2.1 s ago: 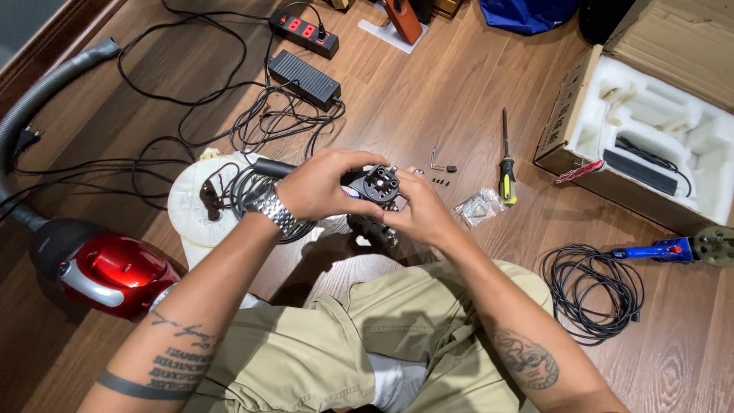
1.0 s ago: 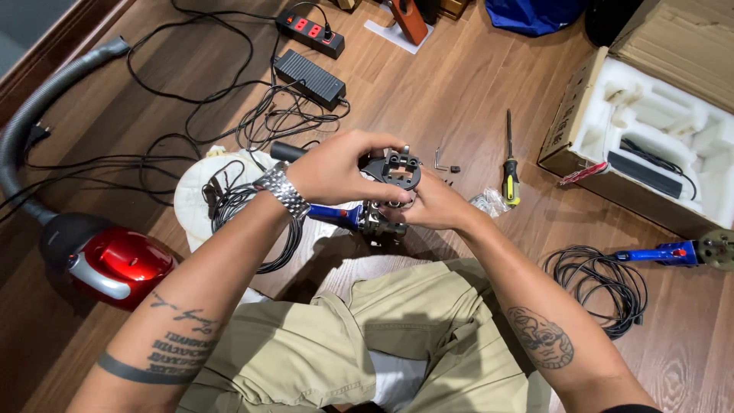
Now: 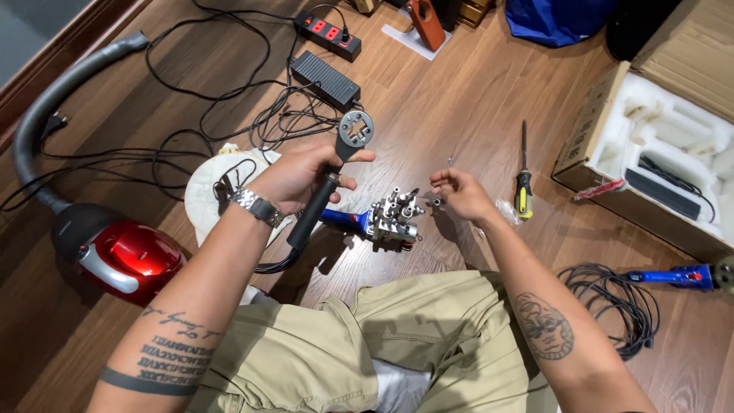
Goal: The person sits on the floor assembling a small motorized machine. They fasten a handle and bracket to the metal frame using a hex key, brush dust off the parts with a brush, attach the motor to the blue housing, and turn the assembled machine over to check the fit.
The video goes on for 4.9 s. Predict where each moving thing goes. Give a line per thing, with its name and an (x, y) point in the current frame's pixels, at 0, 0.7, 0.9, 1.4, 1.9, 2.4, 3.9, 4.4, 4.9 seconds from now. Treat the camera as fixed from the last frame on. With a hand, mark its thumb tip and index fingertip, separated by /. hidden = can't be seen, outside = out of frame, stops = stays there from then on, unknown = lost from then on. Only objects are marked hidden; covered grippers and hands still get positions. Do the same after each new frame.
black handle with round metal bracket: (333, 172) (168, 187) (54, 249) outside outside outside (238, 141) (330, 114) (369, 82)
wooden paintbrush: hidden hidden hidden hidden hidden hidden outside (514, 40) (421, 52)
left hand: (341, 159)/(348, 148) (207, 178)/(184, 190) (96, 232)/(83, 242) outside outside outside (225, 116)/(252, 119) (322, 94)/(343, 100) (368, 83)/(376, 84)
right hand: (445, 193)/(434, 177) (428, 124)/(425, 123) (322, 80)/(312, 94) outside outside outside outside (545, 21)/(526, 31) (424, 51)/(419, 47)

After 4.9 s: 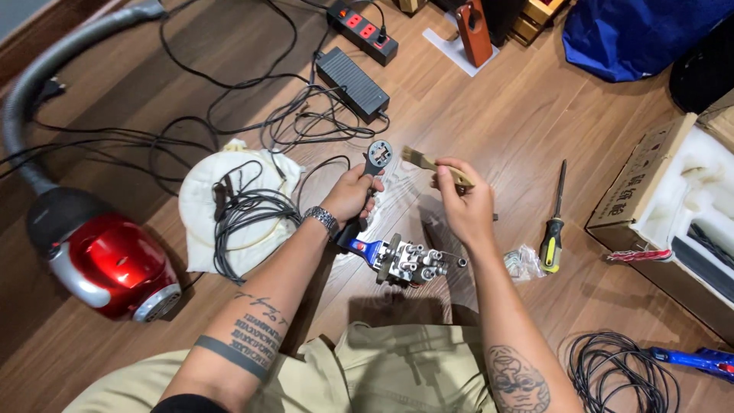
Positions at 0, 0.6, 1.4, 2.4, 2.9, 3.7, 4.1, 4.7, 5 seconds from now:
black handle with round metal bracket: (370, 174) (378, 170) (383, 170) (385, 183) (386, 184) (384, 176) stops
wooden paintbrush: (438, 168) (418, 173) (421, 170) (419, 181) (430, 173) (456, 168) (438, 173) (444, 181) (452, 179)
left hand: (368, 176)/(379, 177) (372, 176)/(378, 188) (379, 176)/(385, 190) (382, 187)/(393, 194) (384, 186)/(393, 195) (387, 188)/(384, 164) stops
right hand: (441, 168)/(436, 159) (420, 175)/(415, 171) (422, 175)/(416, 169) (418, 184)/(412, 176) (431, 175)/(424, 167) (464, 164)/(453, 165) (445, 167)/(433, 168) (456, 173)/(449, 177) (463, 170)/(458, 175)

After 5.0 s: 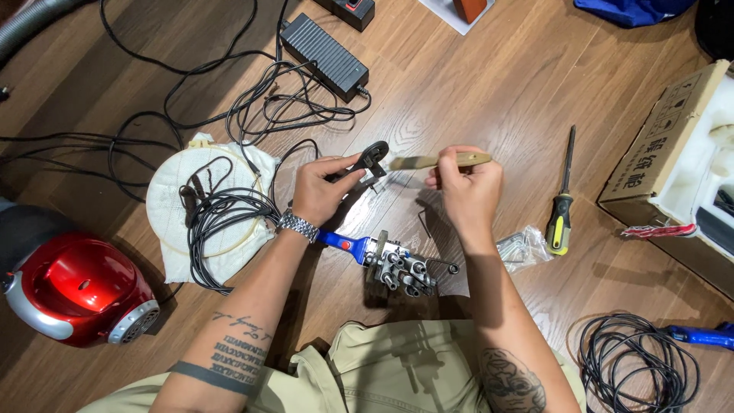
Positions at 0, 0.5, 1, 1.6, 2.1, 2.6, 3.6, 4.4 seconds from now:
black handle with round metal bracket: (362, 163) (362, 164) (362, 166) (363, 180) (356, 179) (360, 175) (367, 165) (366, 164)
wooden paintbrush: (437, 161) (416, 164) (418, 162) (410, 165) (395, 173) (402, 165) (428, 163) (428, 161)
left hand: (362, 176)/(360, 155) (362, 176)/(357, 155) (363, 179)/(359, 161) (361, 178)/(368, 164) (356, 161)/(362, 157) (358, 171)/(360, 159) (358, 176)/(364, 157) (361, 176)/(363, 158)
right hand: (449, 150)/(444, 155) (422, 157)/(416, 160) (424, 157)/(415, 161) (412, 161)/(407, 162) (395, 175)/(388, 169) (404, 169)/(397, 165) (439, 153)/(427, 156) (437, 154)/(426, 157)

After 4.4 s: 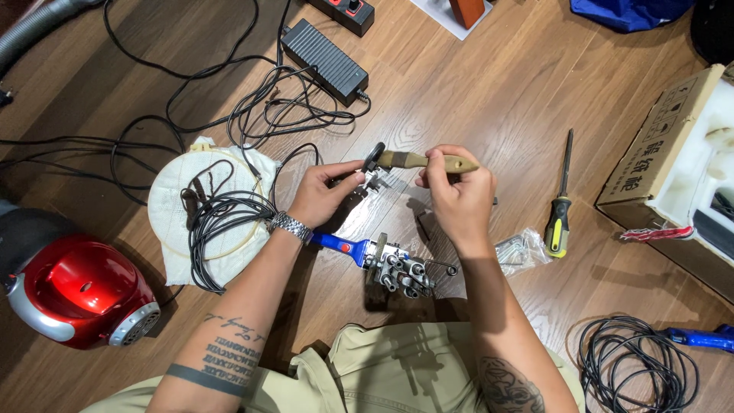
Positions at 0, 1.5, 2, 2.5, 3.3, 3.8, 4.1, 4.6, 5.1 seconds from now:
wooden paintbrush: (427, 162) (423, 166) (415, 170) (403, 168) (393, 170) (397, 166) (401, 162) (411, 158) (396, 166)
left hand: (360, 177)/(362, 159) (353, 172)/(349, 150) (361, 174)/(364, 139) stops
right hand: (435, 155)/(425, 158) (424, 164)/(415, 160) (418, 163)/(411, 163) (407, 170)/(398, 168) (395, 176)/(385, 170) (398, 168)/(388, 163) (404, 166)/(391, 161) (413, 163)/(404, 158) (401, 170)/(391, 166)

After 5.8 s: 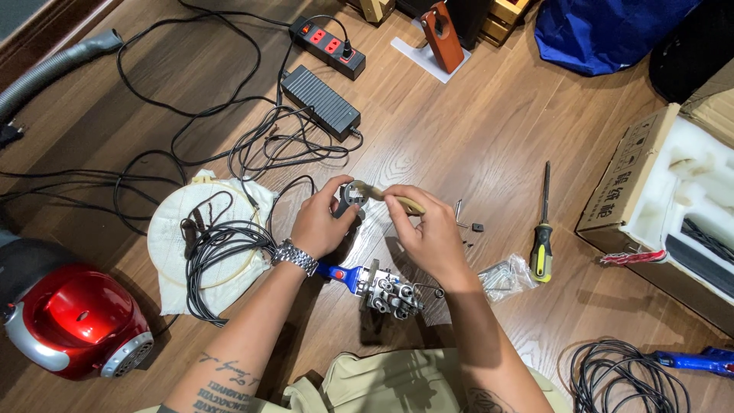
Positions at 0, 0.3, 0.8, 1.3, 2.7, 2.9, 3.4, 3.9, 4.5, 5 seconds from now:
black handle with round metal bracket: (346, 200) (343, 200) (343, 203) (344, 204) (340, 232) (341, 234) (342, 227) (347, 222) (342, 213) (335, 207)
wooden paintbrush: (388, 197) (410, 187) (388, 198) (389, 198) (472, 191) (472, 191) (448, 191) (427, 194) (425, 199) (442, 194)
left hand: (354, 211)/(351, 182) (348, 210)/(346, 182) (347, 216)/(349, 183) (347, 216)/(350, 182) (333, 216)/(368, 192) (331, 227)/(373, 199) (347, 206)/(364, 185) (352, 202)/(355, 193) (370, 224)/(355, 192) (362, 218)/(348, 186)
right hand: (391, 199)/(382, 197) (411, 187)/(405, 180) (381, 199)/(386, 191) (383, 197)/(385, 191) (507, 164)/(489, 177) (508, 166)/(489, 179) (462, 174)/(465, 174) (428, 181)/(428, 185) (427, 182)/(425, 189) (449, 177)/(441, 183)

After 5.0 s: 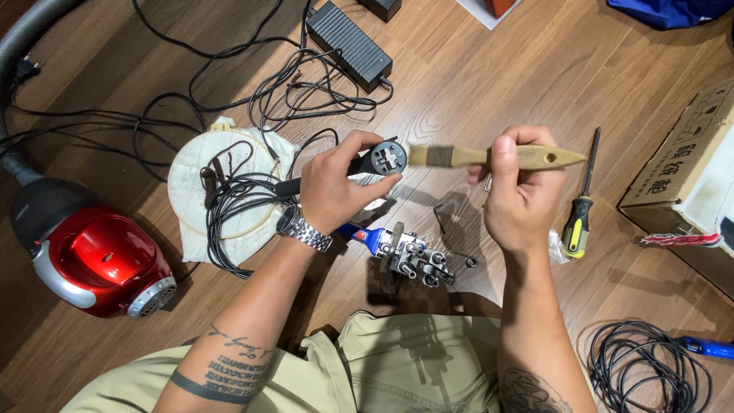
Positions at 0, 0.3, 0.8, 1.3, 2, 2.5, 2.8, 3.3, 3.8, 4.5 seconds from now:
black handle with round metal bracket: (364, 165) (363, 165) (369, 168) (372, 176) (371, 167) (373, 169) (363, 172) (363, 176) stops
wooden paintbrush: (493, 157) (489, 157) (480, 166) (481, 155) (450, 165) (444, 163) (466, 145) (443, 153) (473, 154) (464, 160)
left hand: (392, 179)/(379, 142) (389, 180)/(380, 142) (387, 180)/(387, 145) (394, 183)/(401, 160) (390, 180)/(381, 143) (390, 181)/(381, 146) (363, 130)/(362, 122) (345, 122)/(371, 132) (346, 121)/(381, 128) (354, 132)/(376, 139)
right hand: (505, 137)/(493, 145) (498, 138)/(488, 145) (478, 143)/(471, 151) (492, 135)/(485, 141) (445, 154)/(446, 158) (440, 154)/(440, 161) (472, 132)/(473, 138) (440, 147)/(437, 144) (483, 138)/(474, 143) (457, 152)/(451, 158)

